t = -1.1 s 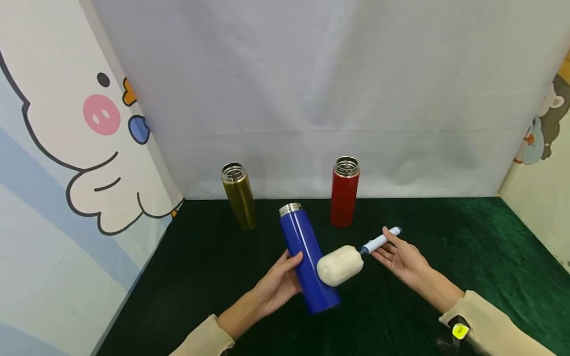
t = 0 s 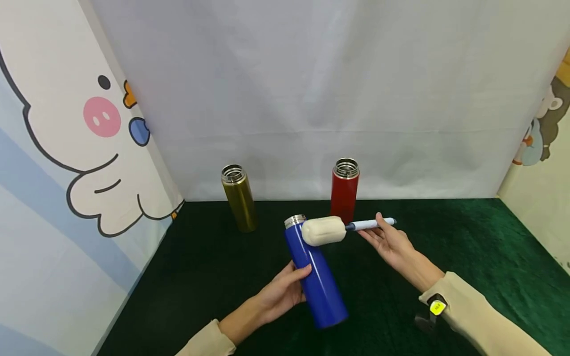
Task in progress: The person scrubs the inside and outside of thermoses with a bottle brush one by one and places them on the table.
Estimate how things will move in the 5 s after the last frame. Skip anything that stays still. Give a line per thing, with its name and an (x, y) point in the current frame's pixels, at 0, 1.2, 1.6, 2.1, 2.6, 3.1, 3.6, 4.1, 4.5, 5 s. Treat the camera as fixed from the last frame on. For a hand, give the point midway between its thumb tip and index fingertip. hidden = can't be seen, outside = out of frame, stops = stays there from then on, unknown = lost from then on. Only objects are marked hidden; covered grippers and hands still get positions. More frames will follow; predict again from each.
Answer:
blue thermos: (316, 274) (299, 252) (305, 253) (313, 269) (313, 272) (306, 259) (301, 254) (310, 264) (319, 273) (308, 263)
sponge bottle brush with light blue handle: (349, 226) (361, 261) (362, 258) (353, 221) (353, 213) (358, 240) (371, 263) (364, 247) (355, 219) (355, 242)
left hand: (308, 253) (290, 237) (292, 238) (304, 247) (304, 250) (297, 244) (292, 240) (302, 249) (309, 254) (300, 247)
right hand: (371, 214) (373, 231) (373, 229) (372, 205) (373, 204) (372, 215) (376, 228) (378, 221) (375, 208) (369, 221)

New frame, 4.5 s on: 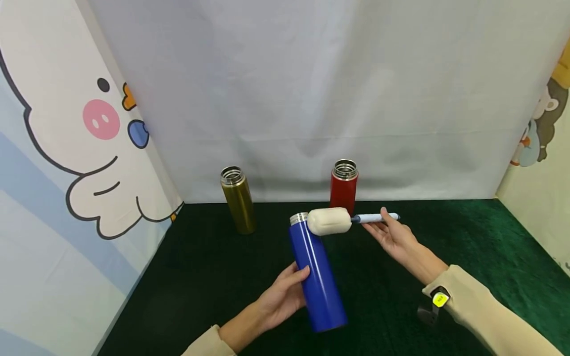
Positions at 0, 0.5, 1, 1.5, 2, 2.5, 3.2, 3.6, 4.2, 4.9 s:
blue thermos: (318, 274) (308, 264) (302, 252) (313, 264) (319, 272) (297, 255) (297, 245) (294, 250) (295, 252) (298, 246)
sponge bottle brush with light blue handle: (354, 220) (354, 243) (367, 263) (355, 238) (346, 222) (358, 259) (353, 274) (359, 269) (367, 269) (369, 271)
left hand: (308, 255) (300, 249) (292, 240) (302, 248) (305, 254) (292, 241) (288, 233) (286, 237) (285, 239) (287, 231)
right hand: (374, 209) (368, 221) (375, 232) (371, 221) (368, 218) (365, 227) (363, 232) (370, 230) (376, 236) (383, 237)

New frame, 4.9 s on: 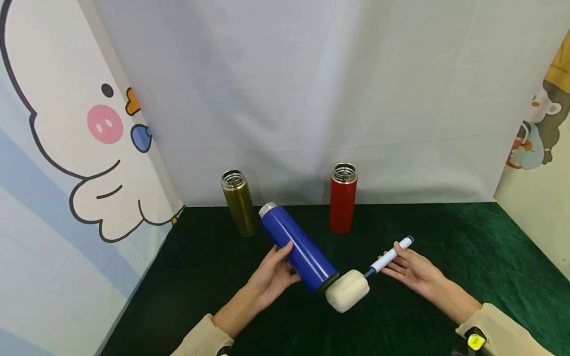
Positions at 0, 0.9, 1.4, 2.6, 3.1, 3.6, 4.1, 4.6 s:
blue thermos: (298, 248) (281, 206) (286, 201) stops
red thermos: (343, 199) (343, 199) (343, 199) (343, 199) (343, 198) (334, 211) (316, 249) (318, 251)
sponge bottle brush with light blue handle: (369, 274) (392, 261) (397, 263) (422, 262) (427, 267) (422, 266) (409, 245) (389, 202)
left hand: (287, 234) (278, 201) (284, 199) (324, 217) (334, 195) (327, 209) (310, 241) (312, 246)
right hand: (383, 240) (409, 235) (413, 237) (445, 242) (448, 247) (443, 246) (431, 229) (417, 188)

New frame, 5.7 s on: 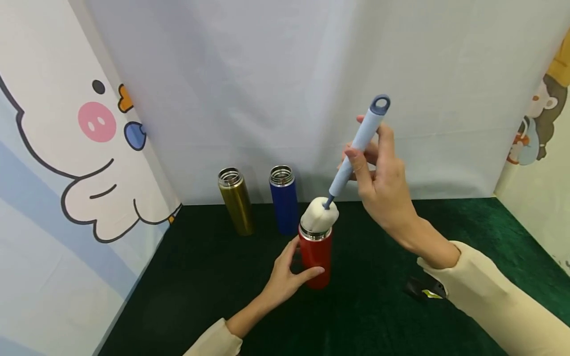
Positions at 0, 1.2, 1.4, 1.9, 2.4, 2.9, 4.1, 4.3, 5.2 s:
red thermos: (316, 252) (316, 252) (316, 252) (311, 247) (313, 250) (311, 253) (305, 247) (310, 249) (313, 254)
sponge bottle brush with light blue handle: (343, 176) (313, 215) (316, 218) (337, 223) (350, 221) (334, 230) (343, 223) (338, 229) (369, 207)
left hand: (310, 244) (311, 247) (311, 250) (301, 251) (302, 254) (301, 255) (297, 252) (299, 253) (300, 256)
right hand: (346, 137) (305, 214) (308, 212) (340, 206) (371, 193) (331, 221) (355, 204) (343, 212) (382, 175)

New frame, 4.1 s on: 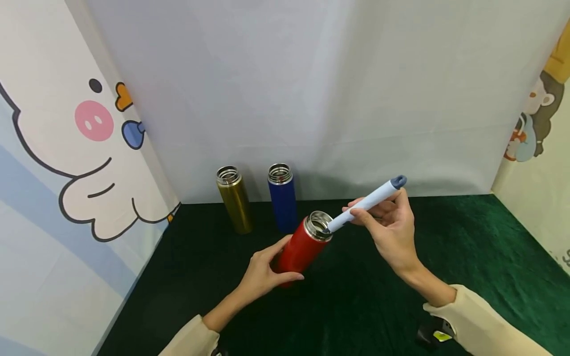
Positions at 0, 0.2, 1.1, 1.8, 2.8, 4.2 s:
red thermos: (304, 245) (308, 247) (311, 252) stops
sponge bottle brush with light blue handle: (341, 221) (336, 226) (367, 205) (368, 208) (356, 216) (334, 228)
right hand: (353, 202) (341, 210) (379, 172) (377, 180) (367, 194) (337, 210)

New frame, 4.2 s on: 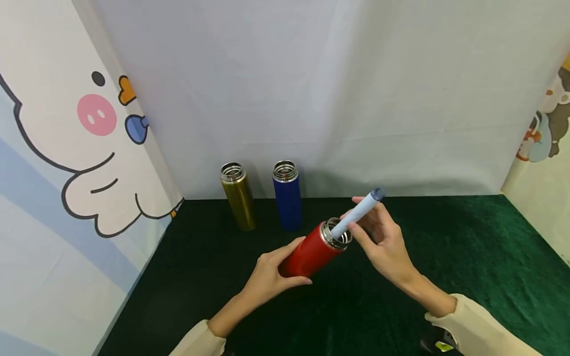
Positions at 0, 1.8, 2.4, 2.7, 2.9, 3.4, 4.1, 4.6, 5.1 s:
sponge bottle brush with light blue handle: (340, 228) (458, 174) (426, 194) (421, 194) (412, 191) (418, 177) (426, 188) (435, 192) (424, 193)
right hand: (344, 210) (470, 152) (434, 168) (433, 166) (429, 165) (435, 160) (442, 165) (448, 166) (441, 169)

